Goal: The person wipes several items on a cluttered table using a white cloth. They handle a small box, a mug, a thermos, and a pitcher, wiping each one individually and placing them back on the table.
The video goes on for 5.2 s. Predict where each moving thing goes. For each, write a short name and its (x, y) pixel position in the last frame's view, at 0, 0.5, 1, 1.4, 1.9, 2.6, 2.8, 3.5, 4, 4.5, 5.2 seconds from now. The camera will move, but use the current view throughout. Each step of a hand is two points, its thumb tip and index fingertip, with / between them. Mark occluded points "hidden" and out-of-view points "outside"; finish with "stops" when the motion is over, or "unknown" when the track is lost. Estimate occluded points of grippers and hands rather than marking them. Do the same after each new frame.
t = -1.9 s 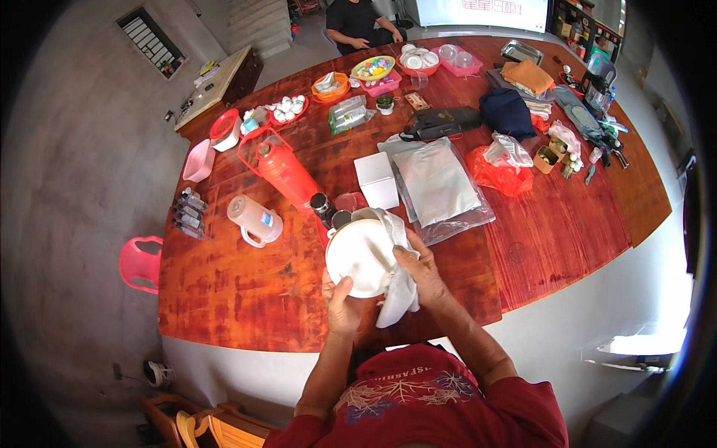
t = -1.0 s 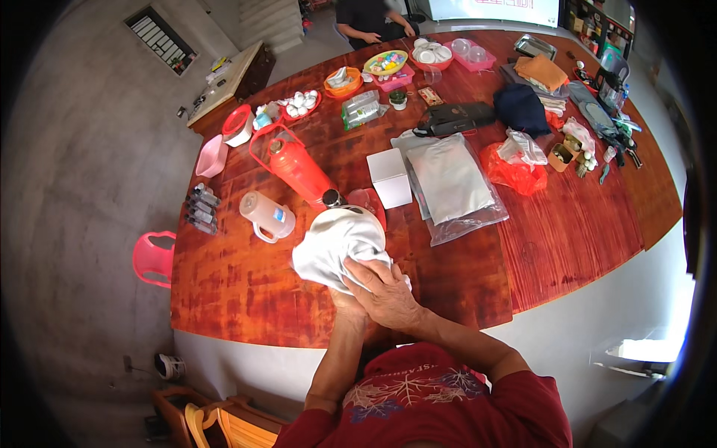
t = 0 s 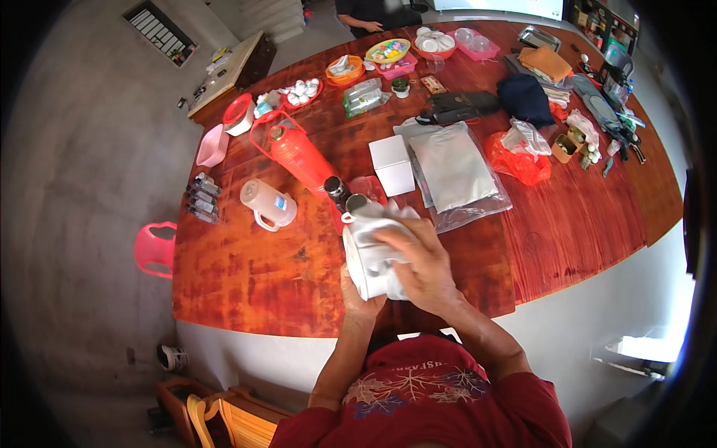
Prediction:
round white pitcher lid: (365, 261) (364, 305) (338, 291) (293, 264) (298, 267) (304, 263) (303, 265) (290, 267) (290, 267) (304, 252) (289, 255)
white cloth: (382, 244) (355, 281) (350, 264) (301, 264) (289, 267) (312, 290) (299, 266) (297, 270) (301, 272) (285, 279) (327, 288)
left hand: (345, 260)/(366, 240) (343, 278)/(355, 261) (315, 274)/(342, 263) (273, 258)/(295, 240) (267, 255)/(297, 245) (265, 263)/(298, 245) (264, 265)/(294, 246) (254, 274)/(285, 251) (255, 274)/(283, 249) (297, 266)/(309, 254) (281, 250)/(290, 242)
right hand: (396, 257)/(381, 235) (368, 306)/(353, 295) (349, 267)/(345, 255) (298, 299)/(296, 287) (295, 286)/(291, 274) (311, 294)/(309, 287) (301, 265)/(297, 253) (301, 282)/(294, 274) (301, 287)/(303, 273) (303, 302)/(293, 293) (326, 288)/(323, 286)

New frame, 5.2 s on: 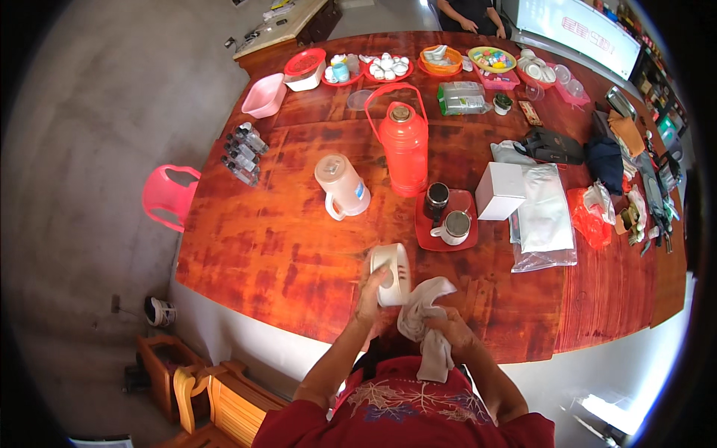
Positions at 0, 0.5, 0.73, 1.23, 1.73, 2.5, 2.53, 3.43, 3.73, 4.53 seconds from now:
round white pitcher lid: (389, 274) (385, 224) (387, 214) stops
white cloth: (426, 321) (440, 336) (442, 340) (434, 333) (434, 324) (464, 316) (473, 314) (505, 354) (474, 331) (482, 341)
translucent plastic pitcher with blue label: (342, 186) (342, 186) (342, 186) (342, 186) (332, 201) (411, 311) (419, 314) (459, 347) (472, 335) (474, 341)
left hand: (382, 268)/(383, 254) (403, 238)/(383, 208) (406, 231)/(386, 201) (352, 213)/(325, 212) (337, 213)/(322, 215) (413, 341)/(399, 318) (418, 343)/(403, 320) (447, 365)/(439, 334) (447, 359)/(436, 347) (457, 368)/(446, 343)
right hand: (427, 322)/(419, 317) (444, 340)/(439, 335) (446, 346)/(442, 341) (438, 338)/(435, 332) (440, 325)/(435, 317) (459, 288)/(451, 281) (468, 288)/(458, 284) (486, 336)/(486, 324) (453, 374)/(452, 358) (479, 333)/(478, 325)

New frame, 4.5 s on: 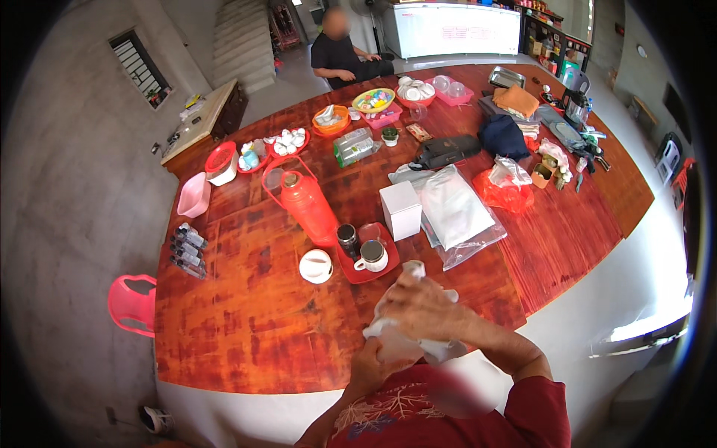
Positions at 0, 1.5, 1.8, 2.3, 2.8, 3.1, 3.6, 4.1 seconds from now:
white cloth: (403, 325) (398, 331) (396, 313) (426, 334) (414, 309) (409, 316) (422, 287) (392, 293)
translucent plastic pitcher with blue label: (403, 330) (427, 357) (413, 352) (407, 351) (385, 335) (356, 310) (366, 294) (375, 340)
left hand: (407, 362)/(387, 345) (413, 385)/(392, 375) (405, 385)/(384, 375) (404, 382)/(401, 365) (389, 363)/(377, 345) (356, 341)/(349, 331) (350, 332)/(348, 328) (376, 339)/(360, 300)
right hand: (396, 319)/(392, 313) (381, 341)/(374, 341) (413, 328)/(402, 327) (436, 378)/(413, 366) (409, 309)/(403, 307) (409, 299)/(405, 295) (407, 274)/(414, 273) (372, 299)/(378, 283)

